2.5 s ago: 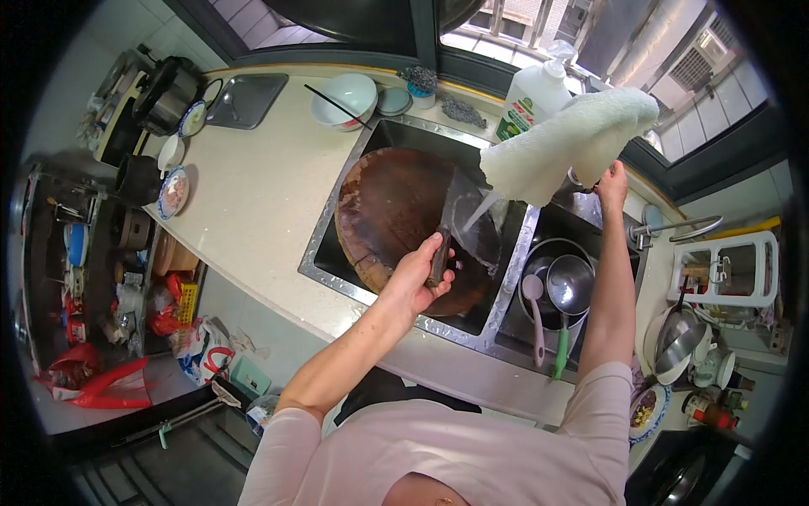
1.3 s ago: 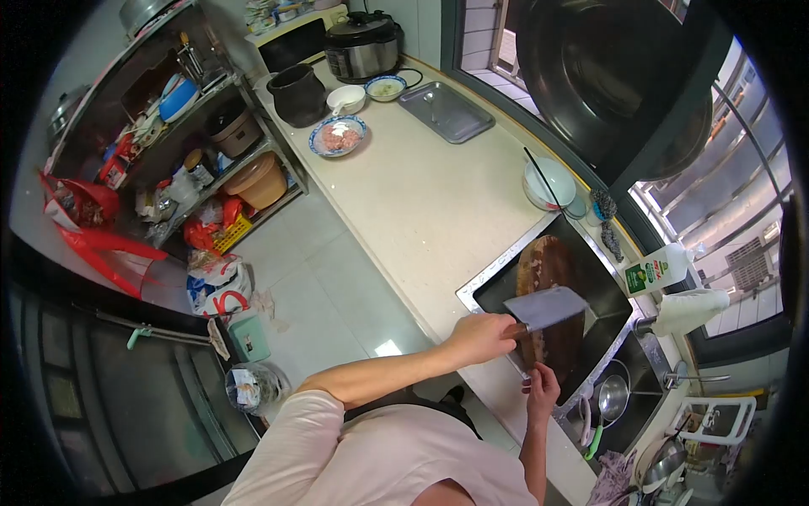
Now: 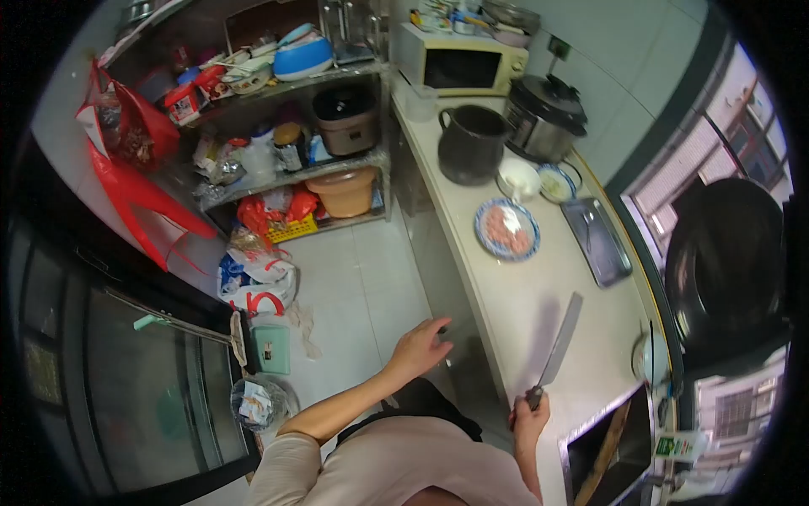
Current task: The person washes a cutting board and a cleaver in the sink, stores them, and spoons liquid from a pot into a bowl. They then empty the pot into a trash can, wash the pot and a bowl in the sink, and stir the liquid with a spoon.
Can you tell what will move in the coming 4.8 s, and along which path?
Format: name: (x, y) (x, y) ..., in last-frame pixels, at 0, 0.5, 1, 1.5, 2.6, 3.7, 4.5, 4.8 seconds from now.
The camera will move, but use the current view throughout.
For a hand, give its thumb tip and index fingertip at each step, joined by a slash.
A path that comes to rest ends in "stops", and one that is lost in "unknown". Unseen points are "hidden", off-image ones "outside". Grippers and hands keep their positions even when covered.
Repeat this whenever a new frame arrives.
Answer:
steel cleaver with dark handle: (559, 344) (411, 126) outside outside hidden hidden hidden hidden
left hand: (451, 345)/(449, 319) (367, 244)/(362, 233) (308, 146)/(307, 141) (307, 88)/(309, 82) (334, 3)/outside (406, 167)/(409, 173) (554, 442)/(551, 440) (576, 495)/(573, 494)
right hand: (519, 398)/(526, 396) (444, 177)/(445, 158) outside outside outside (398, 272)/(409, 277) (537, 475)/(542, 474) outside

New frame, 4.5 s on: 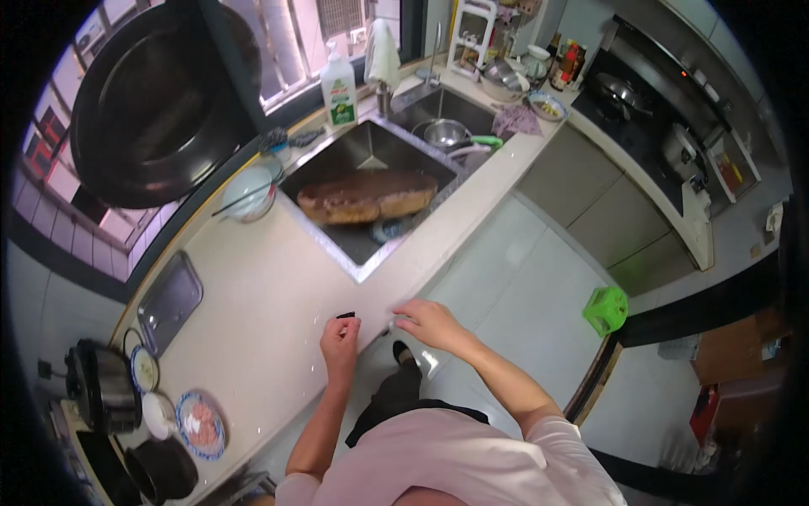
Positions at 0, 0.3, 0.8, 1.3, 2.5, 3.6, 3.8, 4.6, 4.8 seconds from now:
purple cleaning rag: (516, 120) (516, 120) (508, 117) (483, 158) (375, 265) (298, 271) (271, 261) stops
left hand: (355, 320)/(356, 322) (411, 240)/(411, 242) (459, 188)/(458, 191) (462, 170)/(467, 173) (369, 273)/(359, 258) (301, 238)/(286, 240) (319, 231)/(295, 237) (358, 199)/(355, 203) (366, 194)/(357, 199)
right hand: (399, 322)/(397, 310) (461, 197)/(461, 193) (515, 122)/(516, 112) (493, 164)/(487, 162) (386, 265)/(378, 261) (368, 186)/(367, 184) (347, 185)/(345, 185) (393, 166)/(389, 151) (397, 167)/(400, 162)

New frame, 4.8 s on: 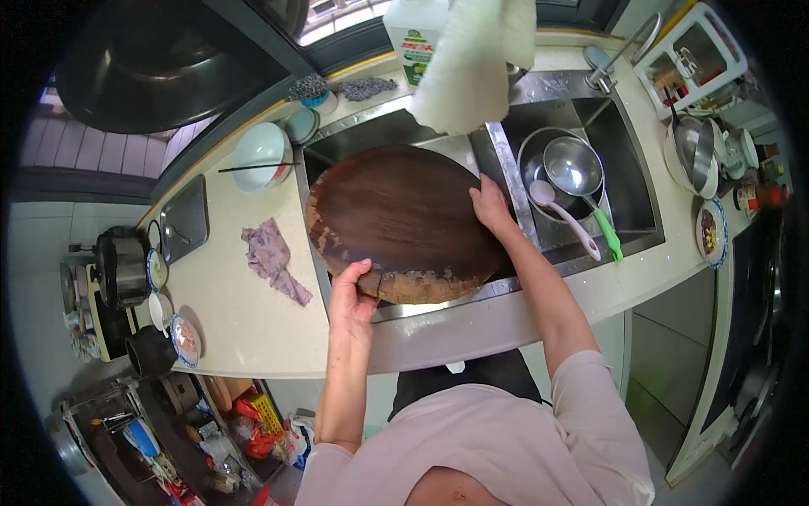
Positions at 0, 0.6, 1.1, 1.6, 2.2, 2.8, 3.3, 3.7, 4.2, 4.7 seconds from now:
round wooden cutting board: (404, 224) (377, 282) (358, 338) (360, 337) (367, 327) (363, 332) (339, 363) (228, 450) (172, 419) (113, 439)
left hand: (367, 262)/(364, 249) (342, 364)/(326, 337) (320, 421)/(317, 403) (330, 410)/(331, 394) (326, 402)/(334, 387) (313, 405)/(325, 389) (317, 410)/(333, 390) (260, 450)/(273, 427) (219, 431)/(216, 411) unknown
right hand: (472, 188)/(482, 179) (462, 218)/(463, 217) (375, 366)/(353, 344) (368, 296)/(380, 271) (421, 199)/(442, 179) (425, 245)/(424, 255) (383, 359)/(384, 312) outside/(201, 477) (173, 473)/(153, 445) (122, 454)/(105, 431)

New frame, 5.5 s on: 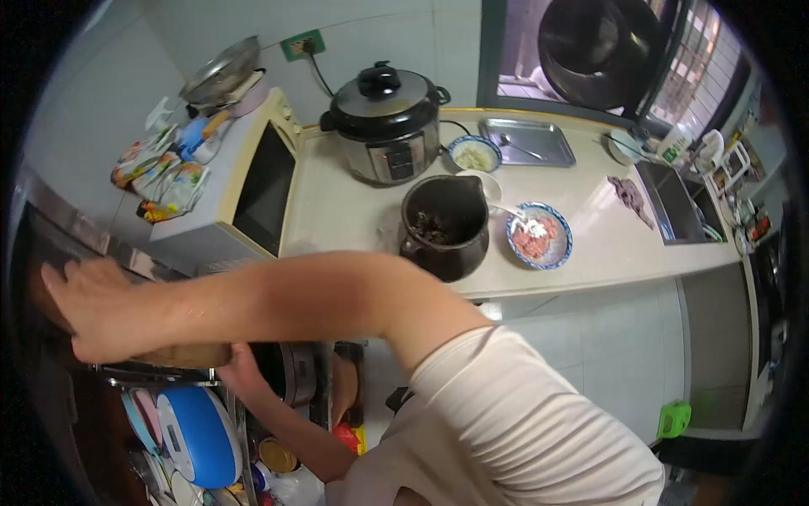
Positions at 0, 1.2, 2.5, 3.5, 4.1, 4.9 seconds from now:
round wooden cutting board: (145, 339) (157, 301) stops
blue-rimmed plate of minced meat: (538, 235) (565, 220) (600, 195) stops
dark clay pot with spout: (445, 226) (445, 226) (451, 230) (493, 230) (520, 235) (533, 216)
white plastic rice spoon: (503, 207) (503, 207) (555, 141) (564, 159) stops
metal spoon: (517, 145) (517, 145) (517, 145) (506, 195) (530, 227) (523, 234)
small white bowl: (485, 190) (485, 190) (485, 190) (502, 207) (526, 223) (526, 223)
left hand: (204, 346)/(204, 332) (276, 310)/(290, 322) (447, 257)/(440, 245) (491, 238)/(486, 233) (527, 244)/(514, 240) (539, 220)/(526, 212)
right hand: (89, 346)/(58, 265) (581, 242)/(576, 236) (558, 151)/(558, 144) (525, 203)/(524, 198) (555, 235)/(548, 229) (546, 242)/(540, 238)

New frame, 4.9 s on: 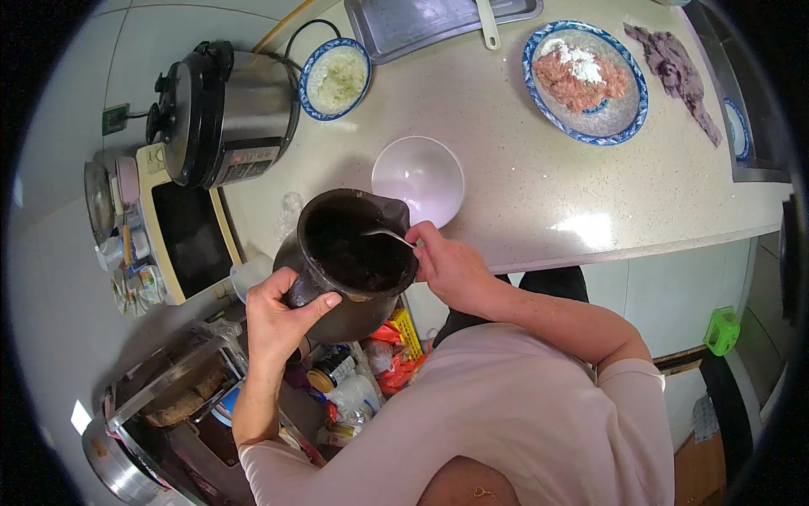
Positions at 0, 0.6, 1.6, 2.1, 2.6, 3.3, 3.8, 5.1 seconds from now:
dark clay pot with spout: (350, 259) (350, 248) (353, 246) (354, 245) (356, 249) (358, 252) (360, 249) (364, 248)
metal spoon: (388, 234) (388, 219) (391, 212) (392, 210) (394, 214) (396, 217) (398, 213) (401, 212)
left hand: (336, 295)/(305, 299) (344, 284)/(302, 284) (352, 279)/(309, 279) (354, 275)/(312, 275) (358, 277)/(312, 279) (364, 278)/(316, 283) (369, 272)/(320, 279) (376, 270)/(325, 277)
right hand: (419, 251)/(415, 237) (423, 246)/(413, 221) (425, 241)/(416, 219) (425, 239)/(417, 216) (426, 243)/(418, 219) (433, 245)/(421, 221) (435, 241)/(425, 218) (437, 236)/(428, 217)

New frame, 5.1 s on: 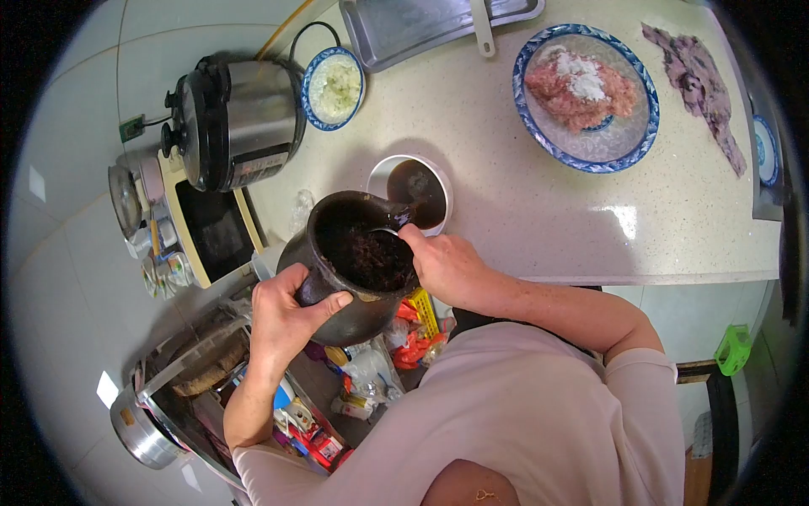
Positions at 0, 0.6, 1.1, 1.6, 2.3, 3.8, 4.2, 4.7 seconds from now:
dark clay pot with spout: (354, 262) (352, 261) (354, 262) (357, 261) (361, 258) (364, 251) (365, 249) hidden
left hand: (349, 295)/(309, 298) (346, 294)/(306, 296) (349, 296)/(308, 298) (354, 295)/(310, 297) (356, 290)/(310, 294) (361, 285)/(317, 288) (360, 284)/(316, 287) unknown

